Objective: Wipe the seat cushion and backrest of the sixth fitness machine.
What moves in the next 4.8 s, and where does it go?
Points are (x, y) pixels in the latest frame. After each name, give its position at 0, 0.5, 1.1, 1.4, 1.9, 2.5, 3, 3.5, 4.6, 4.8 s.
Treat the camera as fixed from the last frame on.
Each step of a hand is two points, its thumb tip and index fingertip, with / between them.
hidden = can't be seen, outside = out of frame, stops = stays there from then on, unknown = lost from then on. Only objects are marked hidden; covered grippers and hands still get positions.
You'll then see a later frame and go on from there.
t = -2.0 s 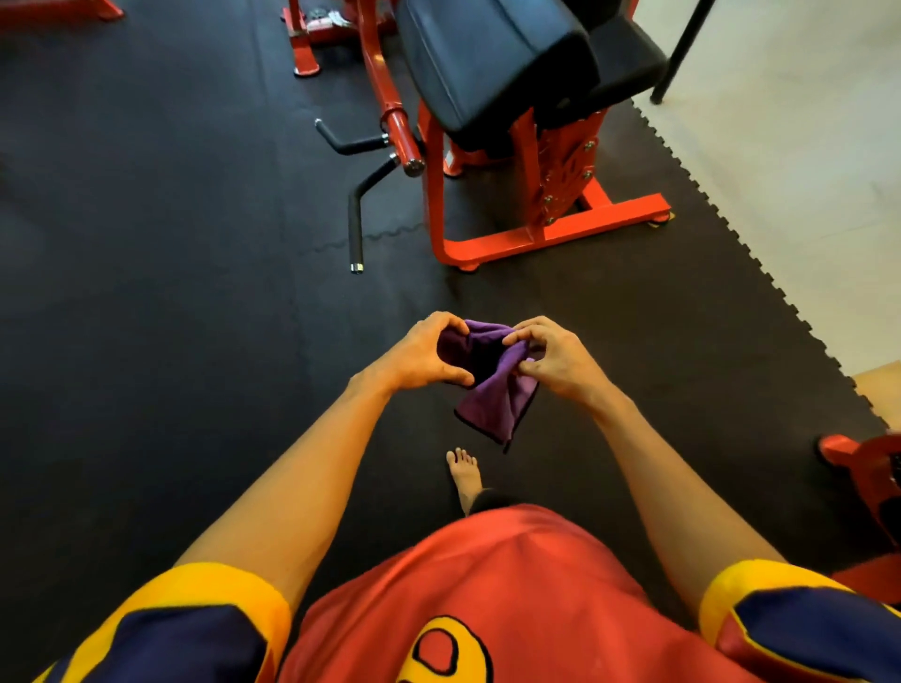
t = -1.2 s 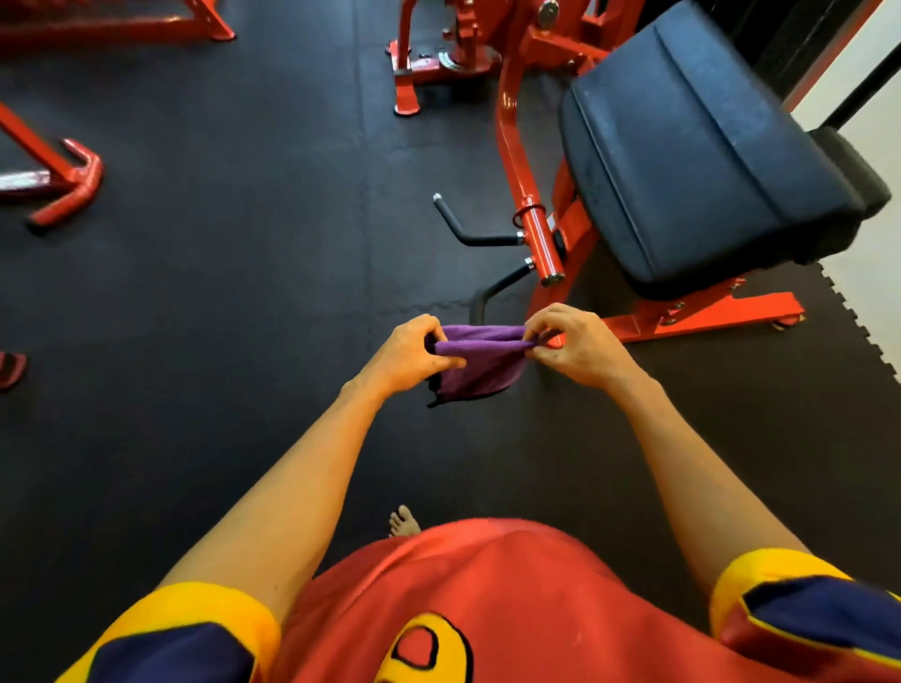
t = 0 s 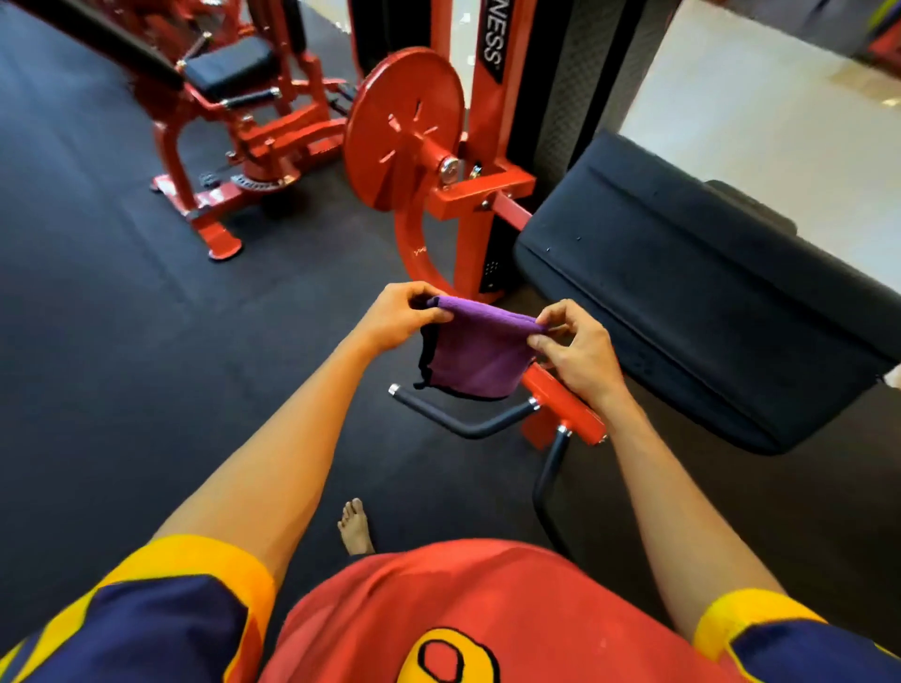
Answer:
purple cleaning cloth: (480, 348) (492, 274) (573, 208) (598, 188) (616, 180) (592, 190) (594, 192) (608, 179) (580, 217) (574, 264)
left hand: (444, 321)/(445, 308) (473, 228)/(491, 220) (560, 162)/(577, 158) (590, 143)/(599, 146) (631, 144)/(642, 161) (635, 141)/(647, 163) (635, 140)/(646, 162) (633, 140)/(646, 160) (625, 166)/(655, 159) (623, 181)/(658, 167)
right hand: (534, 344)/(540, 329) (547, 274)/(554, 258) (629, 197)/(637, 182) (640, 171)/(658, 156) (581, 155)/(632, 150) (579, 173)/(619, 169) (570, 177)/(609, 165) (590, 160)/(630, 151) (574, 184)/(609, 196) (586, 240)/(617, 265)

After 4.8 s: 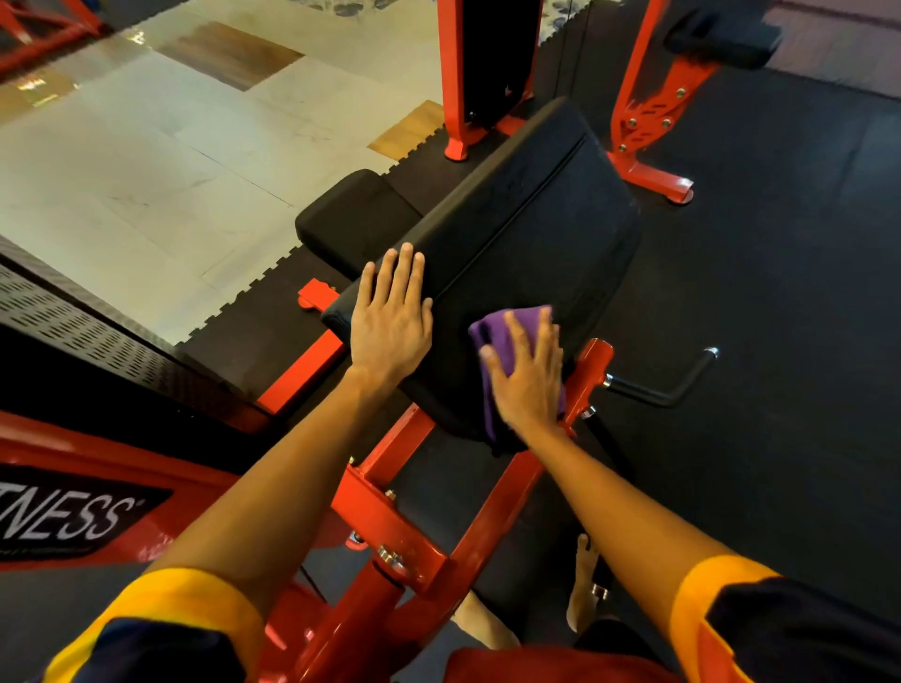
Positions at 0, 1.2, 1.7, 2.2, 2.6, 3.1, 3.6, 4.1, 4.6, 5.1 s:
purple cleaning cloth: (515, 360) (558, 364) (519, 395) (548, 369) (570, 330) (548, 292) (525, 281) (536, 273) (513, 249) (494, 235)
left hand: (426, 296)/(411, 255) (474, 324)/(467, 277) (474, 322)/(466, 277) (474, 321)/(465, 277) (474, 323)/(465, 277) (474, 322)/(462, 275) (476, 313)/(459, 272) (475, 308)/(454, 268) (448, 291)/(418, 256) (440, 290)/(407, 258)
right hand: (488, 346)/(513, 314) (539, 353)/(568, 338) (524, 371)/(557, 362) (528, 357)/(554, 337) (544, 309)/(567, 289) (524, 271)/(539, 248) (515, 258)/(522, 227) (519, 251)/(530, 224) (494, 234)/(498, 207) (481, 222)/(475, 193)

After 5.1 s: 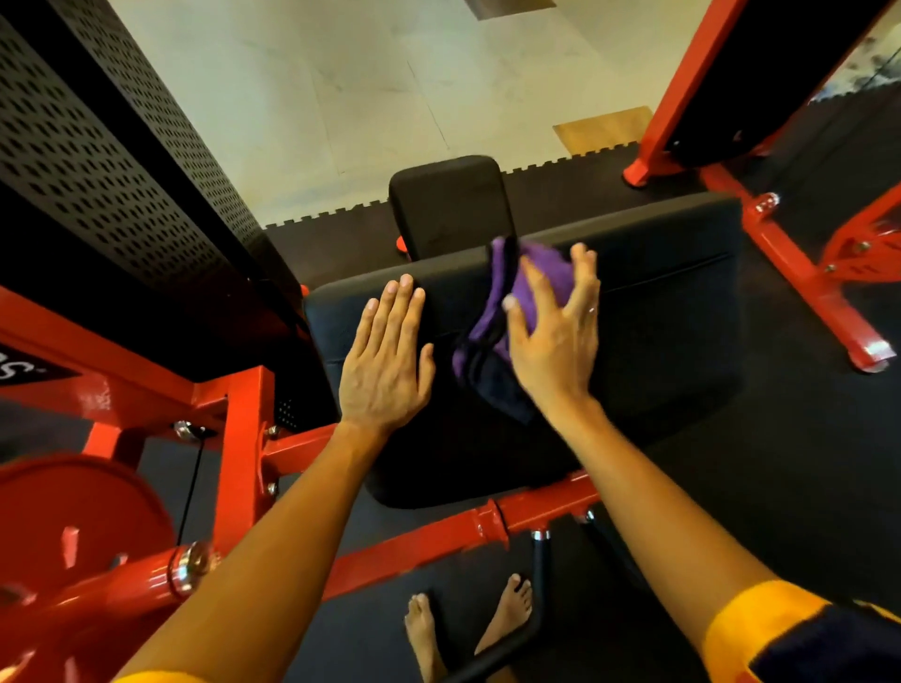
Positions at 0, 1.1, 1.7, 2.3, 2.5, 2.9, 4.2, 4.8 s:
purple cleaning cloth: (521, 313) (552, 295) (606, 315) (612, 280) (576, 297) (575, 265) (597, 394) (618, 424)
left hand: (423, 337)/(407, 286) (426, 340)/(407, 283) (458, 333)/(453, 275) (531, 302)/(521, 246) (535, 301)/(522, 246) (534, 304)/(523, 248) (537, 342)/(551, 288) (544, 385)/(555, 333)
right hand: (513, 292)/(528, 256) (540, 286)/(571, 256) (601, 306)/(631, 285) (594, 274)/(619, 239) (570, 316)/(560, 276) (563, 278)/(564, 243) (581, 398)/(629, 368) (607, 421)/(645, 396)

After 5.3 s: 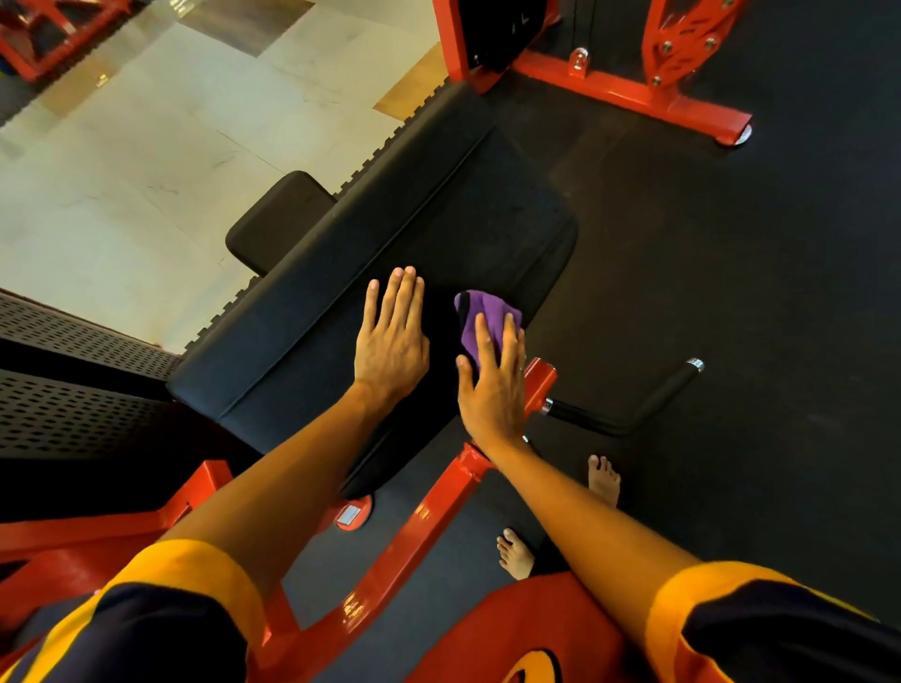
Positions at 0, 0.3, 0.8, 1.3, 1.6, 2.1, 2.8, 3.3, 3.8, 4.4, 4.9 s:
purple cleaning cloth: (489, 332) (538, 293) (536, 306) (523, 315) (535, 266) (533, 222) (449, 203) (421, 213) (444, 205) (490, 198) (488, 144)
left hand: (416, 326)/(411, 278) (443, 309)/(429, 264) (443, 308)/(428, 262) (442, 307)/(427, 261) (443, 309)/(429, 264) (445, 308)/(428, 262) (411, 284)/(375, 252) (381, 281)/(332, 276) (384, 284)/(332, 274) (386, 235)/(352, 210) (399, 215)/(359, 188)
right hand: (465, 355)/(484, 317) (522, 291)/(556, 269) (536, 281)/(575, 281) (505, 303)/(535, 283) (492, 260)/(513, 227) (491, 220)/(510, 182) (420, 235)/(413, 190) (398, 259)/(375, 219) (416, 239)/(398, 197) (462, 223)/(456, 178) (464, 166)/(467, 120)

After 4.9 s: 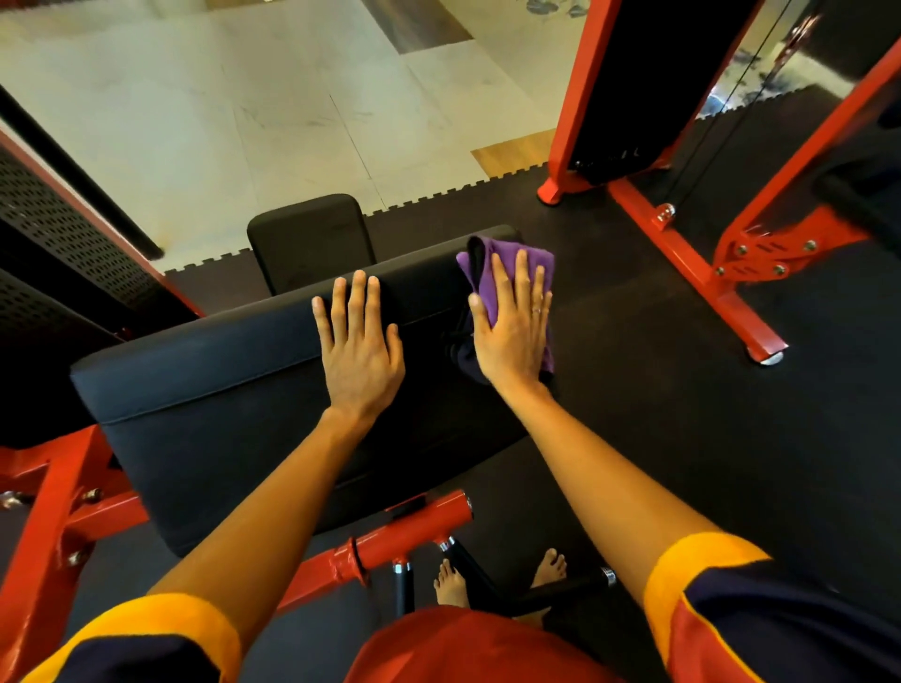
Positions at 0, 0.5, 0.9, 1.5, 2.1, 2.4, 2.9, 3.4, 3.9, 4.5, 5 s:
purple cleaning cloth: (507, 299) (505, 259) (521, 308) (525, 340) (536, 365) (540, 373) (550, 374) (534, 302) (521, 271) (510, 238) (511, 239)
left hand: (388, 320)/(365, 277) (448, 287)/(431, 248) (457, 290)/(432, 246) (459, 292)/(432, 247) (511, 339)/(511, 295) (502, 339)/(519, 294) (500, 336)/(517, 292) (507, 335)/(513, 289) (510, 269)/(493, 239) (506, 251)/(485, 228) (509, 250)/(484, 224)
right hand: (474, 305)/(500, 267) (485, 248)/(507, 218) (492, 313)/(535, 281) (493, 342)/(535, 306) (505, 377)/(553, 352) (557, 353)/(558, 365) (555, 360)/(568, 368) (534, 287)/(547, 278) (517, 272)/(524, 243) (513, 235)/(500, 219) (514, 224)/(491, 222)

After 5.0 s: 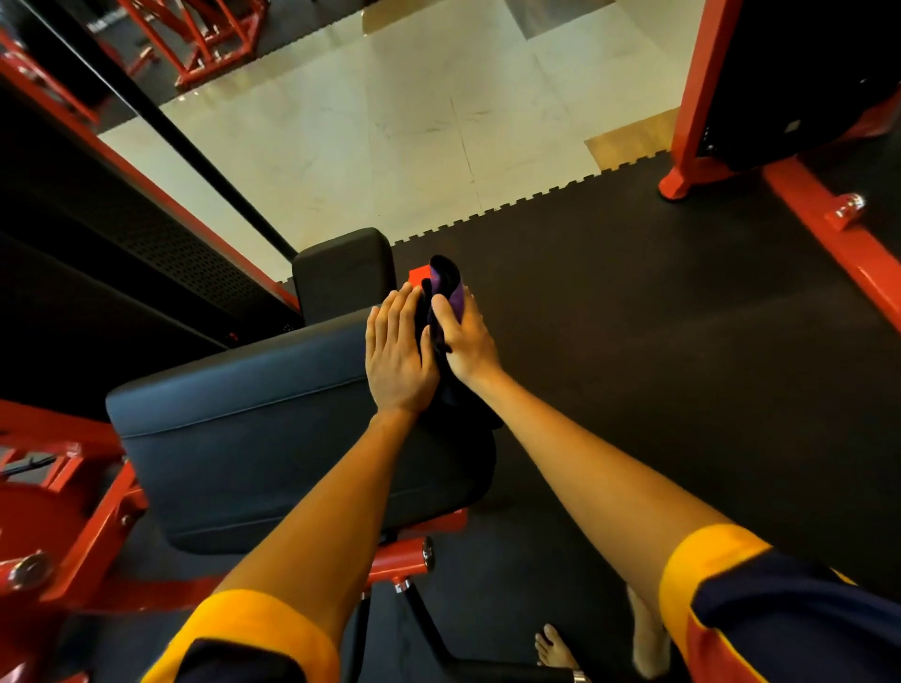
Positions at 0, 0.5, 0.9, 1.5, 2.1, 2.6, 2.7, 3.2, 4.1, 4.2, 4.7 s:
purple cleaning cloth: (445, 303) (448, 280) (433, 284) (433, 287) (391, 303) (369, 300) (384, 295) (340, 309) (354, 301) (349, 314) (332, 312)
left hand: (424, 322)/(411, 290) (424, 307)/(393, 287) (420, 300)/(388, 289) (419, 301)/(385, 290) (378, 338)/(333, 340) (359, 339)/(319, 354) stops
right hand: (434, 292)/(433, 281) (425, 270)/(433, 288) (419, 279)/(427, 294) (406, 280)/(410, 291) (381, 290)/(368, 292) (374, 306)/(365, 318) (395, 302)/(376, 300) (333, 309)/(333, 323) (372, 313)/(335, 310) (360, 319)/(332, 318) (356, 325)/(322, 336)

